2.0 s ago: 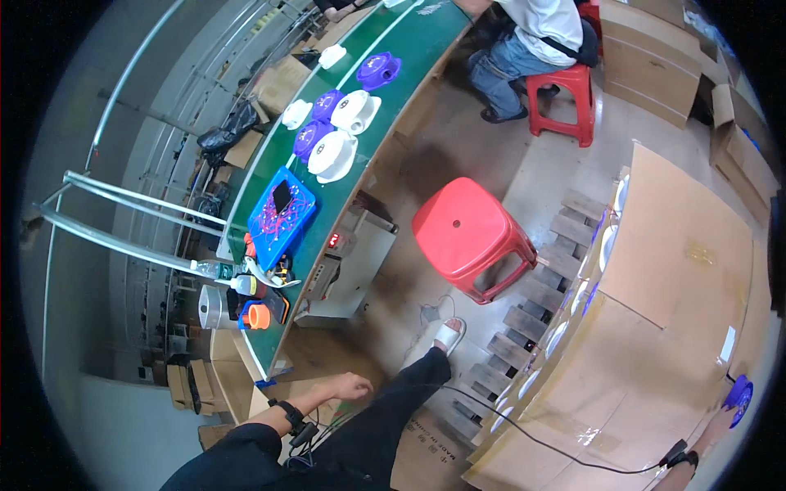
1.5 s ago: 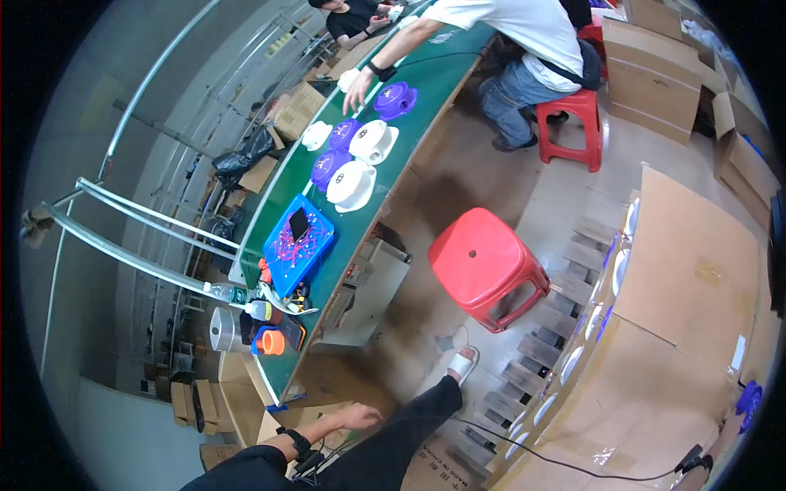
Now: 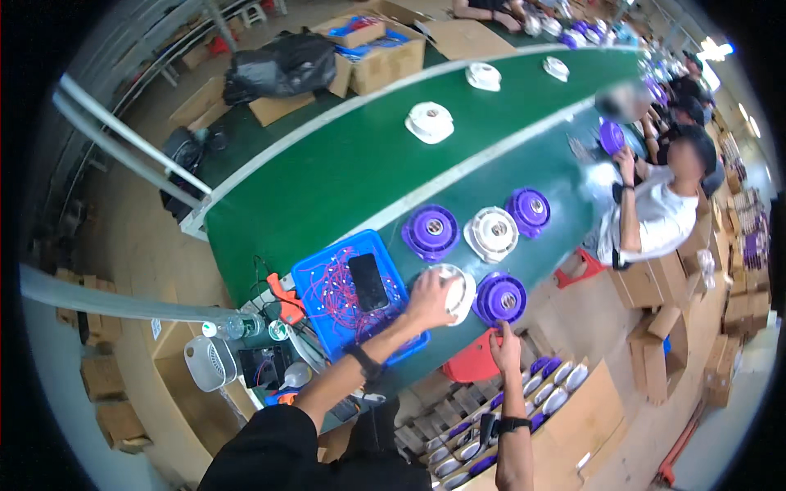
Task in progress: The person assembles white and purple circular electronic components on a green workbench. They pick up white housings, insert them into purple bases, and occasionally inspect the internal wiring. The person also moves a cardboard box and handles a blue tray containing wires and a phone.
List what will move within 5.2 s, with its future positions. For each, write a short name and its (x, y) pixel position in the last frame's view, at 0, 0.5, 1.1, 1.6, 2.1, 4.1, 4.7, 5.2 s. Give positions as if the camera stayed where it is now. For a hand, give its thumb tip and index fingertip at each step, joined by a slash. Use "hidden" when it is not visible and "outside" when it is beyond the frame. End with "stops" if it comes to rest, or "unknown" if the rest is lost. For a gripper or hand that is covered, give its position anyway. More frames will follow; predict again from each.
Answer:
purple round housing: (500, 298) (461, 308) stops
white round housing: (447, 293) (322, 190) (493, 138) stops
flattened cardboard box: (582, 436) (582, 436) (582, 436) (560, 456) (594, 466) (704, 366) (692, 384) (694, 361)
left hand: (452, 315)/(453, 275) (313, 197)/(306, 171) (429, 391)/(435, 391) (418, 378)/(420, 372) (500, 350)/(496, 347) (688, 283)/(686, 272) (703, 307)/(702, 301) (699, 327)/(698, 328)
right hand: (490, 332)/(496, 319) (425, 344)/(437, 331) (501, 460)/(495, 461) (464, 477)/(459, 467) outside (667, 457)/(664, 455) (678, 446)/(674, 447) (692, 385)/(690, 384)

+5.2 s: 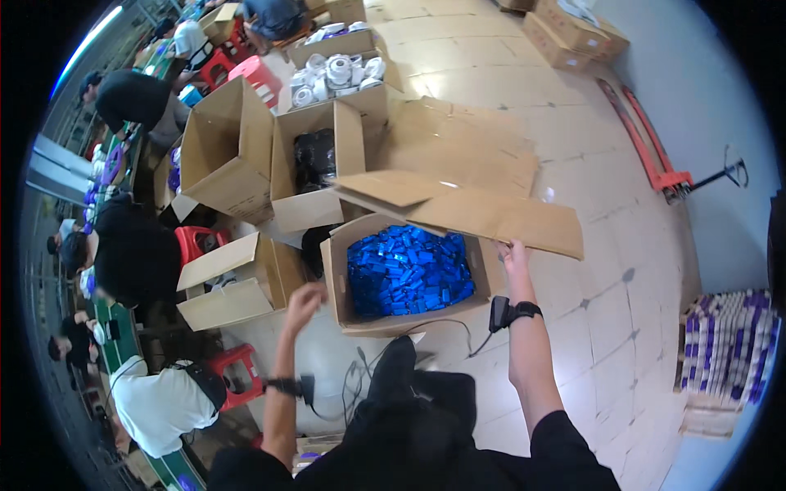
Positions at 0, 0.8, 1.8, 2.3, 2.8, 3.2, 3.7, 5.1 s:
flattened cardboard box: (461, 211) (466, 168) (466, 168) hidden hidden hidden hidden hidden
white round housing: hidden hidden (306, 490) (306, 490) (306, 490) (314, 475) (299, 477) (171, 462)
left hand: (319, 296)/(325, 291) (443, 413)/(434, 408) (496, 425)/(497, 422) (373, 441)/(370, 435) (342, 486)/(347, 482) (332, 466)/(339, 468) (322, 466)/(325, 464) (187, 477)/(186, 477)
right hand: (509, 237)/(508, 231) (504, 218)/(506, 222) (418, 260)/(413, 260) (376, 336)/(378, 337) (239, 361)/(244, 361) (228, 413)/(233, 411) (231, 468)/(236, 467) (175, 440)/(174, 430)

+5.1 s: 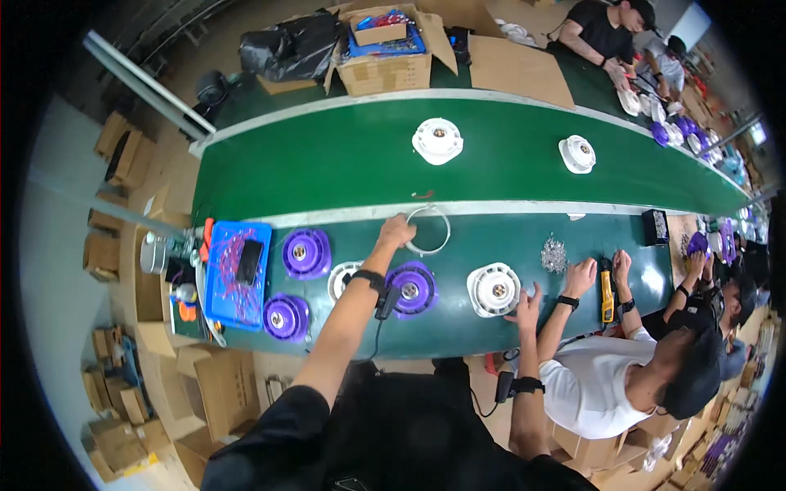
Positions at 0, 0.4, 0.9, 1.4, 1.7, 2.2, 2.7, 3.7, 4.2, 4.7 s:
purple round housing: (286, 317) (286, 317) (286, 317) (286, 317) (286, 317) (296, 331) (249, 184) (254, 169) stops
white round housing: (495, 290) (473, 258) (447, 246) (426, 139) stops
white ring with wire: (426, 230) (413, 237) (301, 181) (277, 175) (346, 151) stops
purple round housing: (306, 254) (306, 254) (306, 254) (306, 254) (306, 254) (306, 254) (306, 254) (308, 258) (309, 233) (304, 258)
left hand: (404, 227)/(396, 212) (401, 242)/(398, 221) (300, 205)/(284, 201) (297, 211)/(289, 191) (303, 234)/(305, 222) (301, 360)/(321, 326) (260, 199)/(243, 162) (289, 230)/(301, 213) (288, 222)/(299, 209) (358, 292)/(377, 267)
right hand: (512, 286)/(522, 281) (487, 260)/(505, 259) (461, 250)/(474, 237) (447, 257)/(444, 249) (445, 332)/(447, 327) (413, 338)/(445, 324) (419, 342)/(425, 341) (400, 322)/(406, 321) (369, 442)/(371, 438) (337, 435)/(335, 430)

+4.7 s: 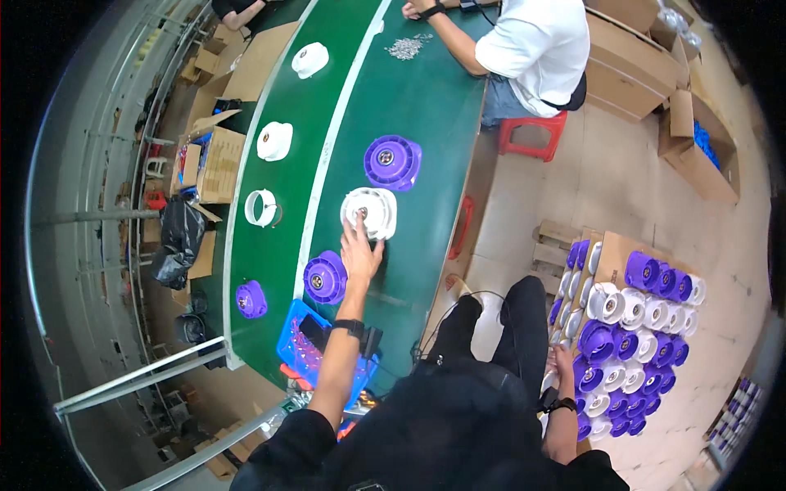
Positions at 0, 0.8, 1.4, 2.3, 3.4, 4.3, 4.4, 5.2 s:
purple round housing: (325, 277) (330, 279) (324, 269) (333, 212) stops
purple round housing: (392, 162) (394, 158) (400, 201) (389, 229) stops
white round housing: (604, 302) (604, 302) (604, 302) (604, 302) (607, 302) (436, 286) (371, 314) (303, 279)
white ring with wire: hidden hidden hidden hidden hidden (501, 244) (423, 265) (418, 282)
left hand: (381, 241)/(357, 211) (357, 272)/(337, 256) (351, 251)/(328, 239) (339, 215)/(319, 206) (395, 310)/(398, 317) (398, 281)/(414, 270) (377, 283)/(394, 267) (322, 288)/(325, 288)
right hand: (556, 341)/(550, 342) (386, 170)/(383, 147) (414, 224)/(389, 198) (583, 340)/(578, 335) (594, 304)/(606, 303) (496, 298)/(497, 287) (441, 317)/(434, 312) (430, 309)/(420, 301)

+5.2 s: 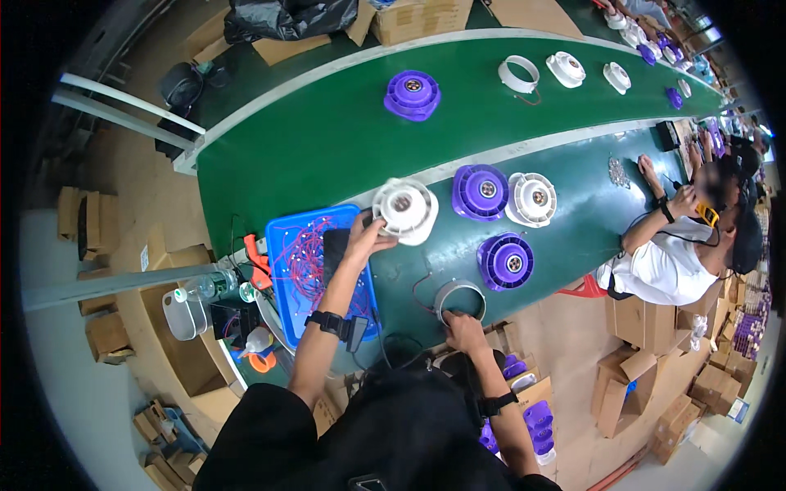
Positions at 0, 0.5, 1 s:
white round housing: (404, 210) (314, 134) (314, 134)
white ring with wire: (461, 303) (440, 271) (282, 176)
left hand: (381, 218)/(370, 212) (369, 207)/(364, 194) (258, 180)/(267, 170)
right hand: (449, 331)/(446, 317) (440, 318)/(429, 298) (442, 293)/(435, 276)

